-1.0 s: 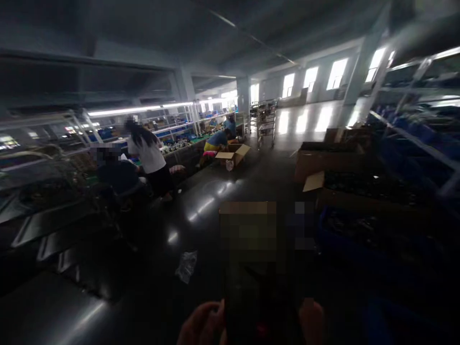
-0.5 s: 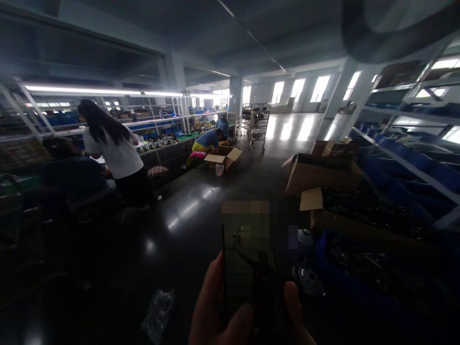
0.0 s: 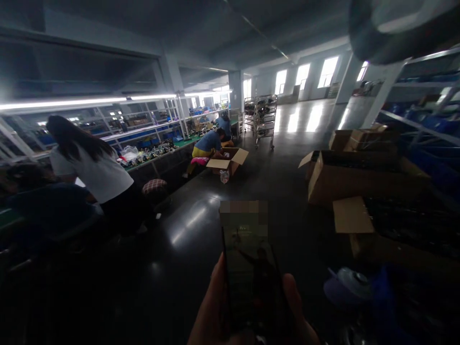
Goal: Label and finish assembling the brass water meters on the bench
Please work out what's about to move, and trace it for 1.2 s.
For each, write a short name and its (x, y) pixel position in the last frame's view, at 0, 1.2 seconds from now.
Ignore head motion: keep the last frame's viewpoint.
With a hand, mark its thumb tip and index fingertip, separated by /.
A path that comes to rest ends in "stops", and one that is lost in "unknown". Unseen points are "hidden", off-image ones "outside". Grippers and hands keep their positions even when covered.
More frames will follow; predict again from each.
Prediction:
black smartphone: (252, 273) (194, 146)
left hand: (249, 337)/(231, 256) (192, 146)/(189, 146)

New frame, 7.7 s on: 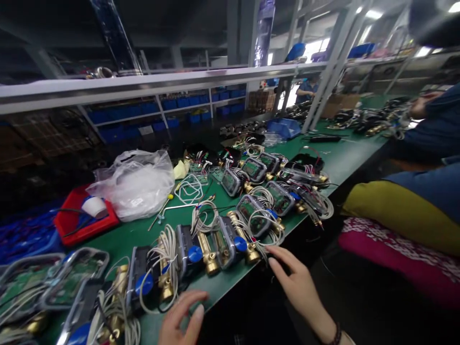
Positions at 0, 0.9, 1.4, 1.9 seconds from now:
right hand: (271, 256)/(265, 246) (226, 251)/(229, 229) unknown

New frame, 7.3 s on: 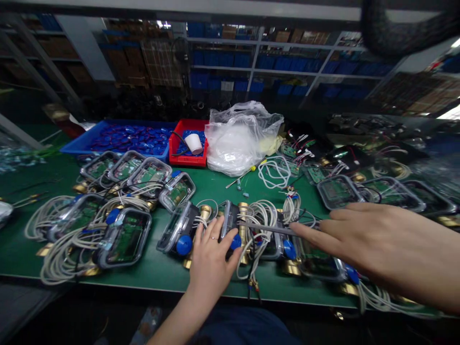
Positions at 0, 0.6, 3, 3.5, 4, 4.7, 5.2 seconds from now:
long thin metal file: (277, 230) (265, 245) (282, 222) (269, 246) (268, 233) (365, 256) (350, 253)
left hand: (237, 245)/(237, 230) (237, 244)/(237, 231) (237, 244)/(226, 216) (238, 245)/(225, 216) (236, 244)/(226, 215) (296, 255)/(294, 240) (294, 249)/(293, 240)
right hand: (345, 230)/(291, 231) (329, 274)/(286, 253) (329, 230)/(306, 235) (339, 283)/(306, 274) (295, 233)/(302, 246) outside/(391, 259) (385, 254)/(391, 264)

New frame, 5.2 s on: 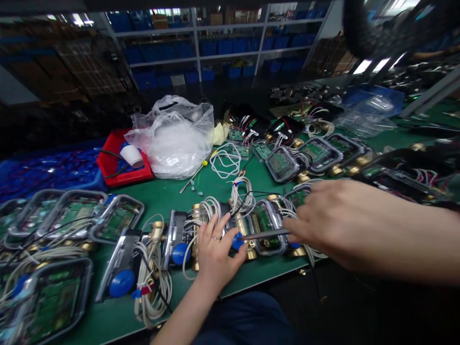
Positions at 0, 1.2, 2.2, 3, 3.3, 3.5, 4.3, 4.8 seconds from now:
long thin metal file: (272, 234) (277, 227) (269, 223) (267, 228) (275, 228) (270, 240) (261, 232) (295, 216)
left hand: (241, 240)/(239, 232) (239, 242)/(237, 230) (240, 243)/(235, 232) (241, 241)/(231, 222) stops
right hand: (294, 226)/(301, 233) (306, 209)/(308, 226) (315, 212)/(290, 218) (283, 213)/(299, 231) (323, 231)/(297, 226) (343, 251)/(296, 242) (292, 223)/(290, 242) (334, 222)/(332, 225)

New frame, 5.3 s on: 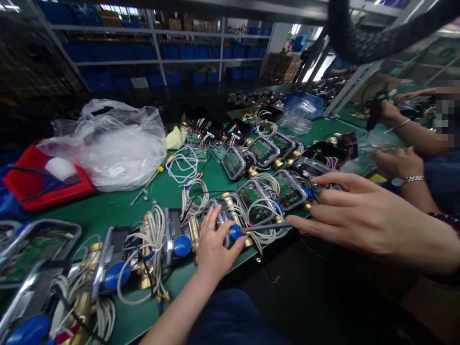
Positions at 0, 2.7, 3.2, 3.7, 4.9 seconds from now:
long thin metal file: (272, 226) hidden hidden hidden (330, 205)
left hand: (239, 234)/(235, 225) (237, 236)/(230, 214) (237, 236)/(230, 216) (236, 236)/(229, 213) (274, 211)/(276, 201)

